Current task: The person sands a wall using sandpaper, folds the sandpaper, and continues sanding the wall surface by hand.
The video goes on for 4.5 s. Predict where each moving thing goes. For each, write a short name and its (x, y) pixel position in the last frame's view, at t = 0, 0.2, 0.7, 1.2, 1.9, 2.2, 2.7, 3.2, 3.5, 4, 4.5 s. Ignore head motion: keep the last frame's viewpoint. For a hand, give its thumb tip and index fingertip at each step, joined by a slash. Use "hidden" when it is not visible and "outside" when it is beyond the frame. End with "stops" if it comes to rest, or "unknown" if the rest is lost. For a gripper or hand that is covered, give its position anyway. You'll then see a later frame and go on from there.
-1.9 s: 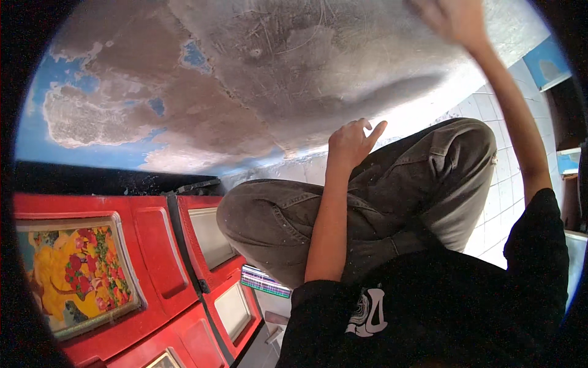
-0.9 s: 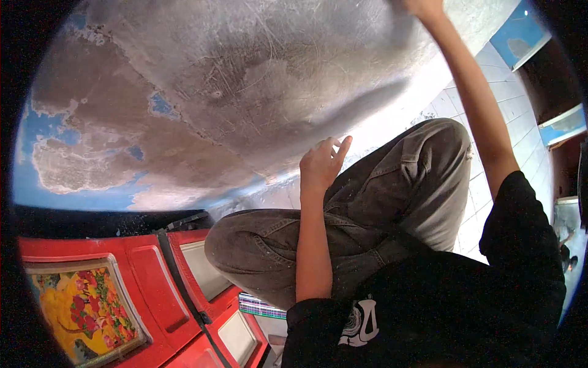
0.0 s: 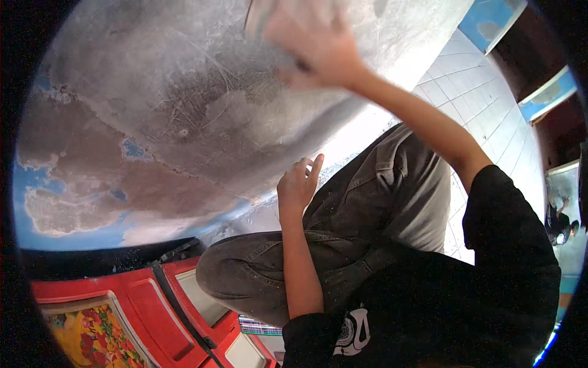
brown folded sandpaper: (257, 17) (286, 126) (284, 17) (237, 60) (279, 141) (284, 135) (293, 127) (290, 110) (288, 94) (304, 163) (309, 151)
left hand: (322, 158)/(310, 168) (324, 162)/(311, 169) (318, 161)/(306, 170) (319, 167)/(304, 180) (323, 167)/(308, 179) (329, 160)/(310, 173) (324, 163)/(306, 178) (325, 164)/(306, 172) (318, 163)/(305, 169) (285, 152)/(285, 148) (306, 155)/(299, 150)
right hand: (285, 61)/(264, 33) (315, 140)/(288, 139) (269, 37)/outside (283, 92)/(259, 65) (296, 155)/(275, 146) outside (322, 138)/(295, 131) (306, 5)/outside (312, 113)/(288, 110) (323, 161)/(308, 156) (316, 150)/(310, 144)

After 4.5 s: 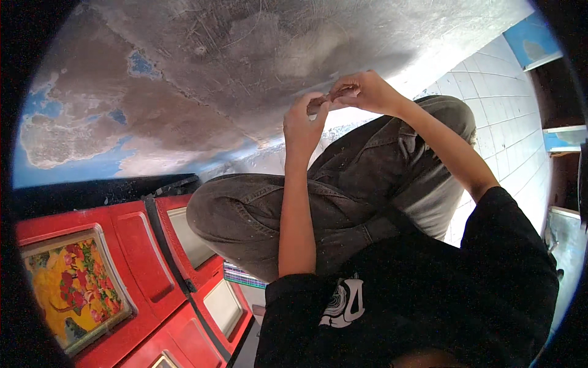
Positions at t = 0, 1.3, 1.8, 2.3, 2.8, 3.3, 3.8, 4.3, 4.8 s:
brown folded sandpaper: (331, 99) (334, 97) (333, 96) (329, 96) (333, 94) (323, 96) (331, 101) (359, 39) (365, 20)
left hand: (328, 103)/(320, 97) (324, 104)/(316, 99) (327, 102)/(322, 98) (327, 100)/(316, 88) (322, 92)/(313, 84) (306, 90)/(302, 92) (311, 94)/(309, 92) (317, 91)/(322, 93) (324, 96)/(326, 98)
right hand: (339, 100)/(333, 93) (341, 95)/(335, 91) (340, 101)/(334, 95) (338, 101)/(326, 93) (341, 99)/(337, 92) (334, 102)/(333, 100) (334, 110)/(333, 102) (359, 40)/(361, 37) (362, 26)/(368, 17)

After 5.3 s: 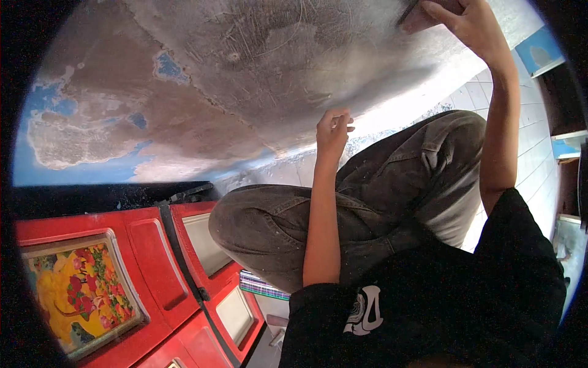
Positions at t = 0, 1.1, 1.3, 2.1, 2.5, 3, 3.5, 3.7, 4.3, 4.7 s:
brown folded sandpaper: (424, 15) (400, 46) (403, 34) (364, 80) (381, 49) (388, 49) (417, 24) (373, 77) (380, 74) (455, 16)
left hand: (348, 110)/(348, 110) (346, 120)/(347, 115) (345, 121)/(346, 115) (339, 116)/(338, 110) (336, 116)/(335, 110) (336, 116)/(336, 110) (348, 109)/(347, 103) stops
right hand: (429, 5)/(431, 16) (401, 52)/(405, 47) (403, 37)/(404, 38) (363, 88)/(371, 81) (382, 51)/(383, 49) (386, 53)/(390, 51) (418, 21)/(415, 27) (370, 83)/(375, 76) (380, 77)/(385, 72) (463, 14)/(463, 15)

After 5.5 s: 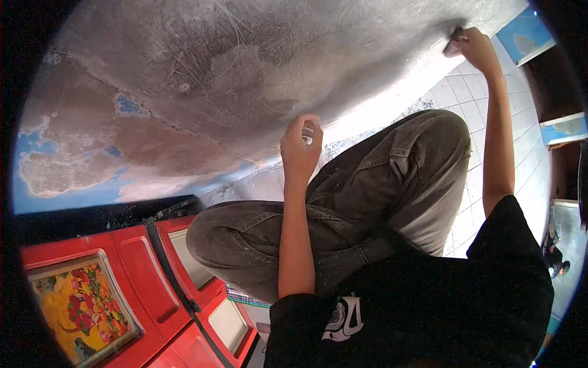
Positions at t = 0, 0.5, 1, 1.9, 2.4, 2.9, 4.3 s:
brown folded sandpaper: (454, 43) (463, 42) (439, 23) (435, 10) (443, 13) (442, 17) (437, 30)
left hand: (319, 126)/(316, 119) (351, 120)/(347, 110) (430, 114)/(433, 110) (399, 90)/(403, 82) (387, 85)/(373, 61) (358, 76)/(343, 55) (344, 69)/(339, 58)
right hand: (450, 42)/(457, 37) (458, 38)/(464, 37) (433, 38)/(438, 18) (395, 24)/outside (420, 11)/(442, 8) (421, 12)/(444, 9) (468, 39)/(463, 25)

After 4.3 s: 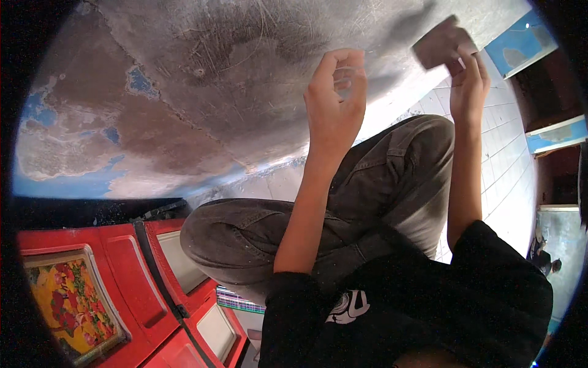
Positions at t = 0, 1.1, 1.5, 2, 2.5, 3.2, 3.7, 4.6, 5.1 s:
brown folded sandpaper: (441, 44) (489, 20) (445, 24) (425, 36) (434, 28) (486, 26) (452, 30) (423, 29) (455, 19)
left hand: (363, 69)/(358, 59) (395, 88)/(400, 78) (386, 89)/(390, 81) (391, 89)/(396, 83) (383, 87)/(388, 79) (380, 84)/(384, 76) (387, 90)/(392, 84) (393, 89)/(397, 81) (372, 85)/(380, 76)
right hand: (468, 53)/(464, 40) (486, 19)/(485, 15) (436, 28)/(437, 22) (421, 39)/(433, 29) (412, 34)/(443, 25) (473, 25)/(480, 22) (442, 34)/(443, 30) (394, 44)/(427, 25) (451, 23)/(443, 19)

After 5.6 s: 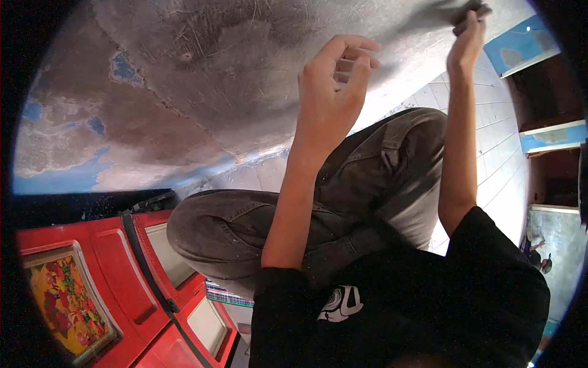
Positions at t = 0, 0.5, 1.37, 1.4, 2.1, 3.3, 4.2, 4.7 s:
brown folded sandpaper: (471, 18) (472, 15) (428, 12) (434, 8) (455, 3) (435, 13) (415, 17) hidden
left hand: (366, 59)/(375, 49) (355, 52)/(364, 42) (374, 63)/(382, 55) (375, 64)/(383, 56) (375, 70)/(382, 59) (385, 81)/(390, 68) (372, 73)/(378, 60) (367, 62)/(373, 47)
right hand: (469, 15)/(467, 7) (457, 13)/(479, 5) (407, 20)/(445, 4) (412, 15)/(448, 1) outside (403, 20)/(451, 10) (393, 23)/(433, 7) outside

